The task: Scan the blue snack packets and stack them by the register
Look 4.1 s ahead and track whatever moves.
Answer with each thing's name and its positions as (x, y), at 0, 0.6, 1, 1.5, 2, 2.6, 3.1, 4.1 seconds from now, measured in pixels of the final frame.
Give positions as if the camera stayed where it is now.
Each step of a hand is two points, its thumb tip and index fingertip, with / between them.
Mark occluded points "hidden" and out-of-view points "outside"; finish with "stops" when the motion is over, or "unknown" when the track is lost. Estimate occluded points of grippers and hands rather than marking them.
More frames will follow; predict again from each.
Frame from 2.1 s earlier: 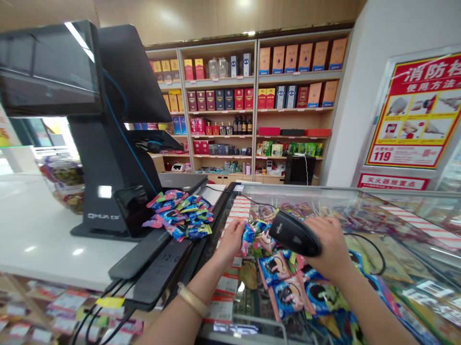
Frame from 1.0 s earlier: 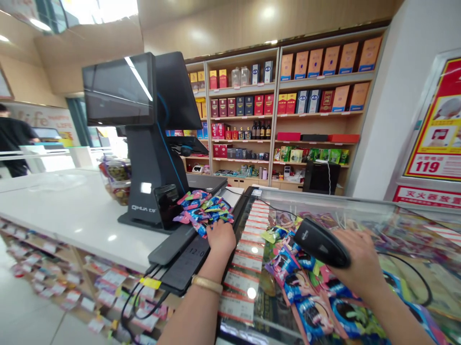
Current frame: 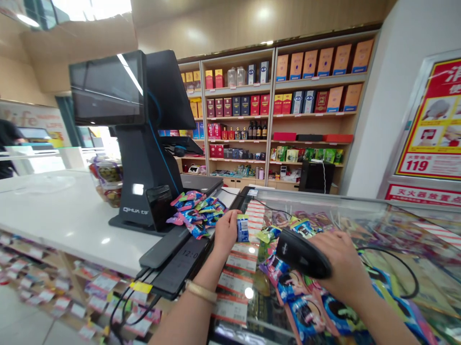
black handheld barcode scanner: (303, 254) (300, 253) (317, 239) (315, 241) (309, 243) (307, 242) (309, 249) (326, 233)
blue snack packet: (243, 228) (244, 231) (278, 234) hidden hidden hidden hidden hidden
blue snack packet: hidden hidden hidden hidden hidden (235, 212) (236, 222) (258, 233)
left hand: (237, 212)/(242, 216) (239, 214)/(246, 216) (277, 242)/(283, 235) (232, 223)/(237, 218) (221, 219)/(224, 216) (227, 207)/(227, 209) (240, 213)/(239, 210) (260, 217)/(255, 220)
right hand: (308, 259)/(306, 252) (309, 259)/(305, 254) (322, 247)/(319, 240) (320, 248)/(318, 240) (315, 251)/(312, 242) (317, 251)/(310, 243) (311, 256)/(310, 251) (328, 240)/(329, 235)

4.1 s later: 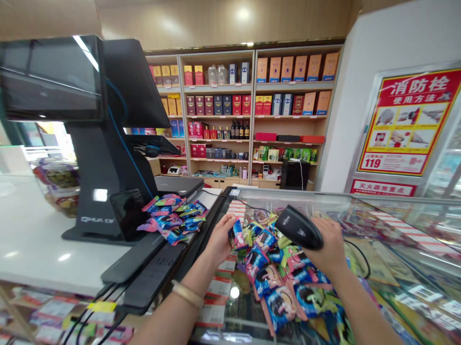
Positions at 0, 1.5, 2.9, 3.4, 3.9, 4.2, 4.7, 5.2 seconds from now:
black handheld barcode scanner: (298, 228) (290, 233) (279, 241) (297, 226) (295, 228) (295, 230) (292, 231) (291, 232)
blue snack packet: hidden (172, 197) (236, 219) (260, 234) hidden hidden hidden hidden
left hand: (238, 218)/(234, 221) (165, 196)/(167, 198) (244, 227)/(237, 211) (267, 249)/(268, 227) (275, 272)/(285, 244) (228, 222)/(229, 209) (208, 231)/(213, 221) (225, 215)/(215, 200)
right hand: (300, 235)/(301, 230) (294, 241)/(293, 233) (285, 249)/(286, 248) (298, 235)/(298, 228) (297, 237)/(297, 229) (298, 239)/(297, 230) (294, 240)/(295, 232) (293, 241)/(294, 233)

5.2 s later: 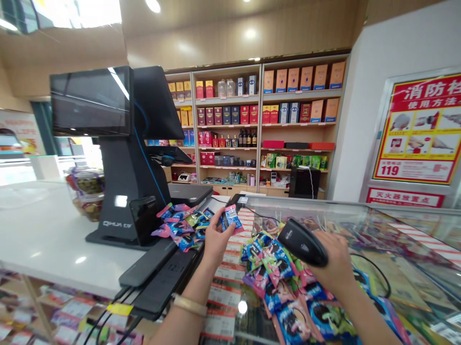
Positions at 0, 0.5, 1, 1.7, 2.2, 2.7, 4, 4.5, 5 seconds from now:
black handheld barcode scanner: (303, 242) (291, 250) (304, 238) (304, 241) (302, 241) (301, 243) (301, 241) (305, 237) (305, 241)
blue snack packet: (232, 218) (240, 231) (269, 241) hidden hidden hidden hidden hidden hidden
blue snack packet: hidden hidden hidden hidden (205, 216) (233, 218) (242, 227) (259, 235) hidden
left hand: (235, 223)/(224, 208) (244, 236)/(246, 213) (262, 245)/(270, 230) (220, 235)/(223, 227) (215, 233)/(218, 218) (235, 222)/(224, 211) (248, 229)/(240, 236) (267, 247)/(268, 230) (217, 238)/(213, 226)
right hand: (304, 252)/(306, 243) (298, 259)/(296, 254) (309, 247)/(308, 241) (308, 250)/(307, 243) (307, 251)/(306, 245) (303, 253)/(305, 245) (305, 251)/(304, 245) (310, 246)/(310, 242) (308, 250)/(307, 241)

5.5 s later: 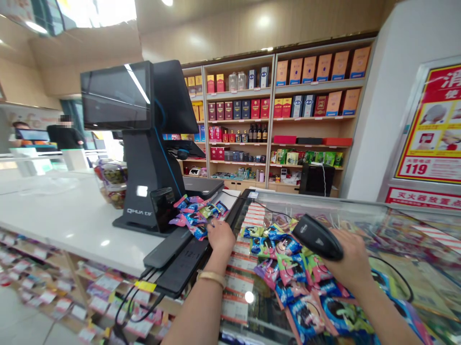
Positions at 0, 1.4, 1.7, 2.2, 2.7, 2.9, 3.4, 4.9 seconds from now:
black handheld barcode scanner: (317, 238) (305, 240) (312, 237) (315, 240) (313, 241) (311, 242) (309, 241) (315, 235)
blue snack packet: hidden hidden hidden hidden hidden hidden (201, 213) (271, 232)
left hand: (227, 230)/(225, 226) (252, 217)/(258, 218) (257, 219)/(257, 213) (259, 226)/(258, 216) (205, 222)/(193, 211) (203, 225)/(199, 216) (211, 218)/(210, 210) (273, 235)/(277, 225)
right hand: (319, 248)/(320, 238) (313, 250)/(309, 245) (317, 248)/(316, 242) (318, 249)/(318, 241) (316, 250)/(315, 243) (316, 251)/(314, 244) (316, 250)/(313, 244) (321, 246)/(318, 238)

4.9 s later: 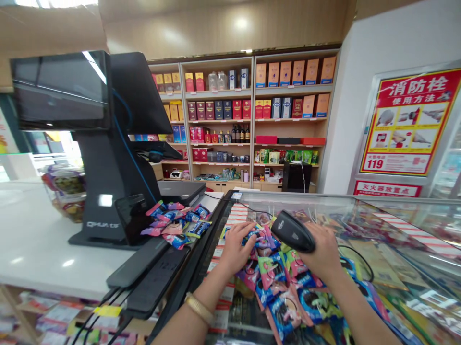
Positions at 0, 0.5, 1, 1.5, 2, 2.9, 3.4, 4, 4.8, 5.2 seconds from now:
black handheld barcode scanner: (292, 232) (290, 233) (288, 233) (281, 241) (283, 237) (293, 231) (290, 233) (287, 237) (280, 247) (291, 234)
blue snack packet: hidden (192, 225) (220, 214) (246, 224) (246, 224) (273, 251) stops
blue and pink snack packet: hidden hidden hidden hidden hidden hidden hidden (220, 214) (235, 229) (240, 233)
left hand: (254, 236)/(258, 225) (201, 229)/(199, 224) (221, 220)/(215, 205) (243, 232)/(245, 220) (245, 231)/(243, 219) (226, 230)/(234, 221) (176, 251)/(191, 242) (219, 210)/(223, 213) (230, 221)/(242, 222) (238, 230)/(241, 222)
right hand: (298, 242)/(295, 234) (295, 244)/(297, 240) (294, 242)/(295, 240) (289, 251)/(285, 245) (291, 247)/(289, 242) (297, 240)/(297, 235) (294, 243)/(294, 237) (291, 245)/(291, 239) (288, 254)/(285, 251) (295, 243)/(295, 240)

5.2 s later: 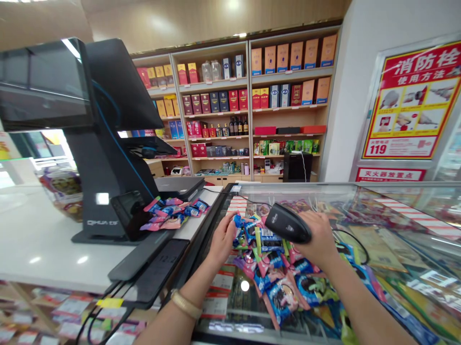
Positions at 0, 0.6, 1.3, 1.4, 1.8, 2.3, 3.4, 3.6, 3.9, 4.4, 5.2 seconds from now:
black handheld barcode scanner: (287, 223) (286, 226) (283, 227) (283, 228) (277, 233) (276, 233) (281, 231) (282, 232) (282, 233) (280, 231) (276, 233)
blue and pink snack packet: hidden hidden (169, 210) (174, 211) (207, 213) (223, 216) (234, 277) stops
blue and pink snack packet: hidden hidden hidden hidden hidden hidden hidden hidden (156, 208) (158, 200) (226, 220)
left hand: (235, 222)/(238, 214) (226, 223)/(227, 215) (173, 216)/(170, 208) (174, 216)/(175, 205) (204, 218)/(203, 212) (219, 224)/(218, 218) (192, 224)/(197, 213) (161, 207)/(161, 197) (155, 208)/(155, 209) (153, 200)/(150, 204) (226, 234)/(217, 234)
right hand: (292, 232)/(292, 229) (290, 234)/(290, 230) (288, 234)/(286, 228) (289, 233)/(287, 228) (285, 240)/(283, 237) (284, 241)/(283, 237) (288, 237)/(286, 233) (288, 239)/(286, 234) (289, 239)/(285, 233) (288, 239)/(284, 235) (283, 240)/(284, 237)

